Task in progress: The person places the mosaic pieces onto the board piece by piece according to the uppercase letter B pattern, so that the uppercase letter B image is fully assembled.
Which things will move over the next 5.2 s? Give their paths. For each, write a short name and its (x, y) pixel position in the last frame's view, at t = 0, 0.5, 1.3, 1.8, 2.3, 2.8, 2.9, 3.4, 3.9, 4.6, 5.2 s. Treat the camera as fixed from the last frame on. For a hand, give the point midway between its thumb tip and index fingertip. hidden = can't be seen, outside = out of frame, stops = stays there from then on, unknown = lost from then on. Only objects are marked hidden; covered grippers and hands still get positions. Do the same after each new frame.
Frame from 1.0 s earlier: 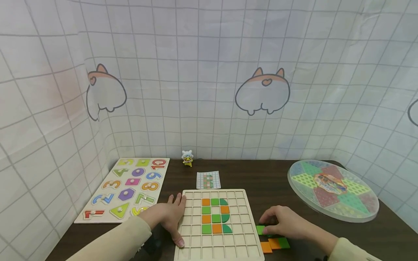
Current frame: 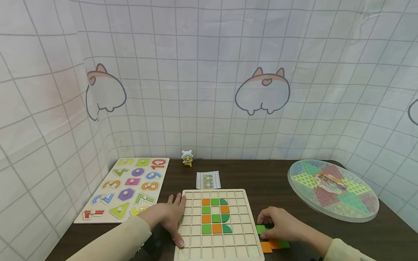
orange square tile: (266, 247) (266, 247) (265, 244) (263, 232) (245, 229) (216, 239) (212, 239) (208, 240) stops
right hand: (257, 225) (259, 224) (262, 242) (260, 230) (243, 227) (215, 235) (212, 236) (208, 238) stops

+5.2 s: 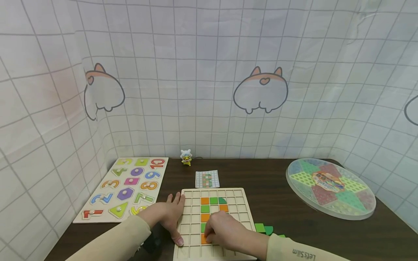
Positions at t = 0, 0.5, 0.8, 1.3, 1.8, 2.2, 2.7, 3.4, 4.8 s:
light green square tile: (259, 228) (259, 228) (259, 228) (259, 228) (260, 227) (260, 227) (241, 230) (207, 250) (205, 251)
right hand: (206, 237) (211, 233) (230, 226) (260, 222) (256, 226) (258, 226) (240, 229) (209, 249) (206, 248)

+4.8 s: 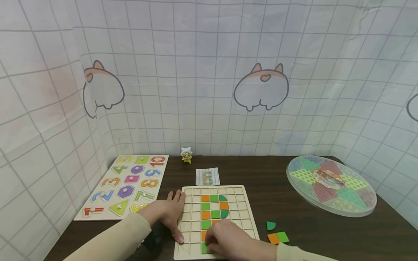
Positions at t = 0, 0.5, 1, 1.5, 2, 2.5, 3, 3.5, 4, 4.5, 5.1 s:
orange square tile: (273, 239) (273, 239) (273, 239) (273, 239) (271, 236) (245, 235) (223, 245) (218, 247) stops
right hand: (206, 246) (227, 227) (265, 222) (270, 238) (268, 236) (243, 234) (222, 243) (219, 246) (218, 247) (219, 243) (223, 237)

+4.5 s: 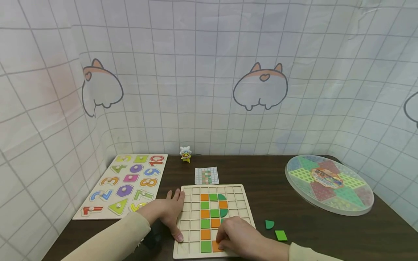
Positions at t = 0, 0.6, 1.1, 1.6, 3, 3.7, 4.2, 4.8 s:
light green square tile: (281, 236) (281, 236) (281, 236) (281, 236) (258, 233) (231, 232) (227, 233) (227, 233)
right hand: (218, 242) (222, 235) (255, 220) (271, 223) (255, 231) (230, 231) (227, 232) (226, 233)

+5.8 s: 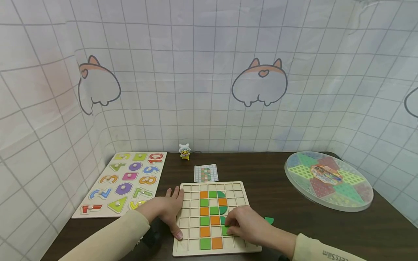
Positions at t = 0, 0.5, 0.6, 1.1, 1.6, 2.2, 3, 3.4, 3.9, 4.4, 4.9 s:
dark green quarter-circle tile: (270, 220) (270, 220) (270, 220) (269, 220) (268, 220) (268, 220) (261, 218) (248, 226) (238, 229) (241, 222) (235, 227)
right hand: (225, 228) (225, 227) (227, 226) (249, 214) (262, 215) (262, 220) (256, 217) (245, 220) (236, 222) stops

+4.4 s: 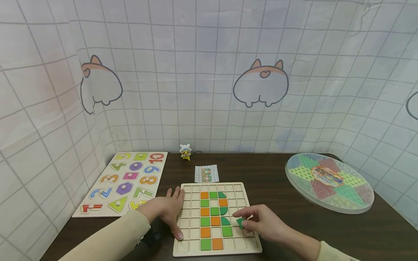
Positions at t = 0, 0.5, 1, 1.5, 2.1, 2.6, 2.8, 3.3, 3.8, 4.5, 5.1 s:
dark green quarter-circle tile: (241, 223) (236, 228) (234, 223) (238, 222) (232, 229) (231, 226) (231, 226) (232, 235) (231, 236) (228, 243) (227, 243)
right hand: (236, 218) (235, 221) (234, 218) (231, 217) (232, 226) (231, 224) (231, 222) (230, 226) (231, 231) (228, 237) (228, 237)

